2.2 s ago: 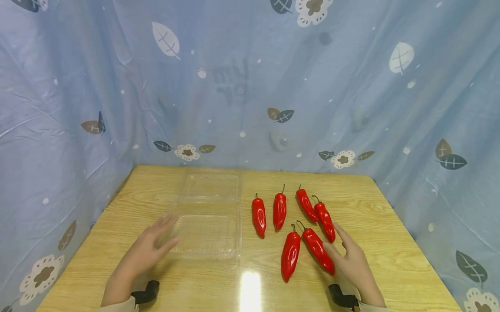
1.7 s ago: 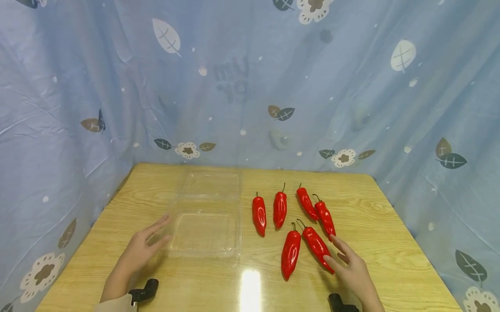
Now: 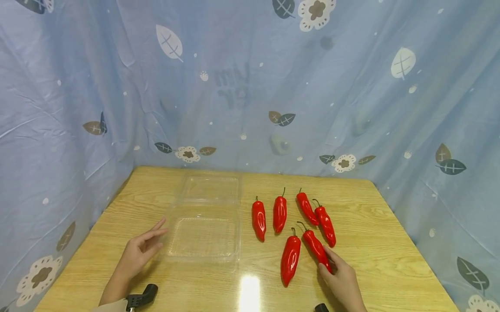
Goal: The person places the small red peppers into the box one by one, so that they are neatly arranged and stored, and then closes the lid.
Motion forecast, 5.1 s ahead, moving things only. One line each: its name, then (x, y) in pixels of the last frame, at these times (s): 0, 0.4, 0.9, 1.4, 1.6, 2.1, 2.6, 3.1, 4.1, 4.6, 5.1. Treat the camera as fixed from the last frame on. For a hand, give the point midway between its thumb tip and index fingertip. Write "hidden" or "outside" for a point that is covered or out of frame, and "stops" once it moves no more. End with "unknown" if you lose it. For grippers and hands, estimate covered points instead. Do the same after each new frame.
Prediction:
small red pepper: (317, 250) (318, 248) (318, 244) (317, 243) (314, 239) (299, 228) (276, 222) (254, 214) (217, 218) (205, 223) (203, 228)
right hand: (324, 257) (327, 256) (326, 253) (326, 249) (323, 247) (308, 236) (285, 229) (264, 221) (228, 223) (214, 228) (212, 231)

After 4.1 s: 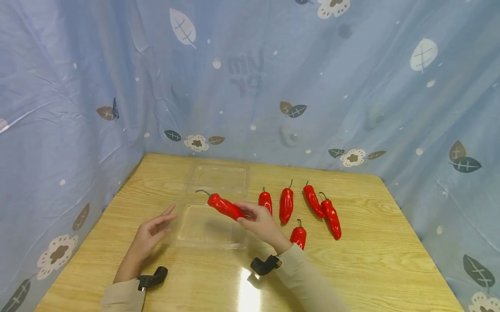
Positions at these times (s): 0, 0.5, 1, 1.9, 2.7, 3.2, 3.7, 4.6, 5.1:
small red pepper: (227, 207) (214, 212) (212, 217) (212, 223) (210, 231) (210, 235) stops
right hand: (236, 213) (222, 217) (221, 220) (219, 225) (218, 233) (217, 233) (215, 228) (234, 209) (262, 199)

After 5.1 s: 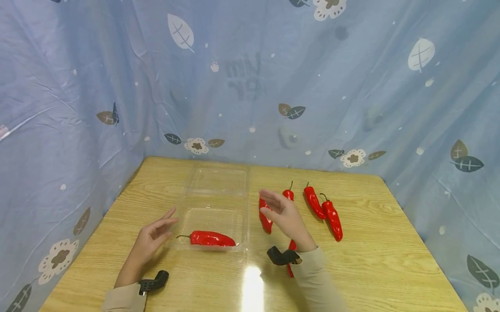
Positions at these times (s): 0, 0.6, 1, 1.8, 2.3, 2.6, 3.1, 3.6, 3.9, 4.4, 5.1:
right hand: (262, 201) (300, 196) (328, 196) (339, 204) (340, 208) (338, 210) (335, 211) (334, 212) (335, 212) (338, 214) (340, 213)

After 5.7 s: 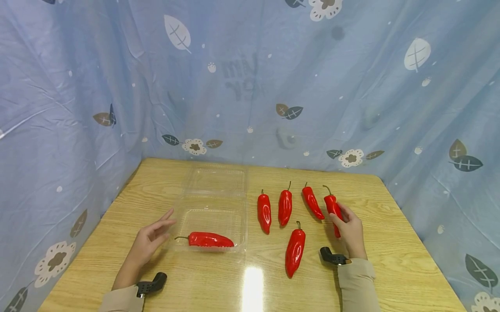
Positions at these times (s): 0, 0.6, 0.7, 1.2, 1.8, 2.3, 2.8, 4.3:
small red pepper: (334, 213) (333, 210) (332, 209) (323, 206) (300, 207) (276, 212) (252, 213) (218, 218)
right hand: (337, 208) (335, 205) (334, 204) (324, 201) (301, 203) (275, 209) (249, 211) (212, 218)

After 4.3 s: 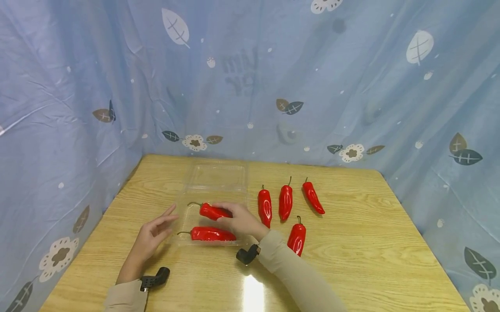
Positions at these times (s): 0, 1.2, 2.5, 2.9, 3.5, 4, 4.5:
right hand: (213, 214) (210, 223) (228, 208) (252, 215) (289, 223) (303, 231) (300, 235)

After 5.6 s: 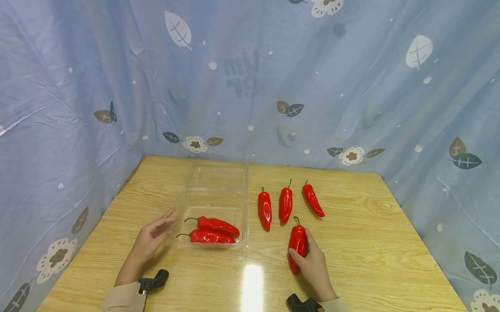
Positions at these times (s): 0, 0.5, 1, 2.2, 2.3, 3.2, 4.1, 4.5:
small red pepper: (297, 248) (297, 249) (300, 246) (301, 243) (300, 243) (283, 238) (258, 216) (250, 209)
right hand: (301, 240) (300, 240) (303, 239) (303, 237) (302, 237) (282, 231) (256, 210) (249, 205)

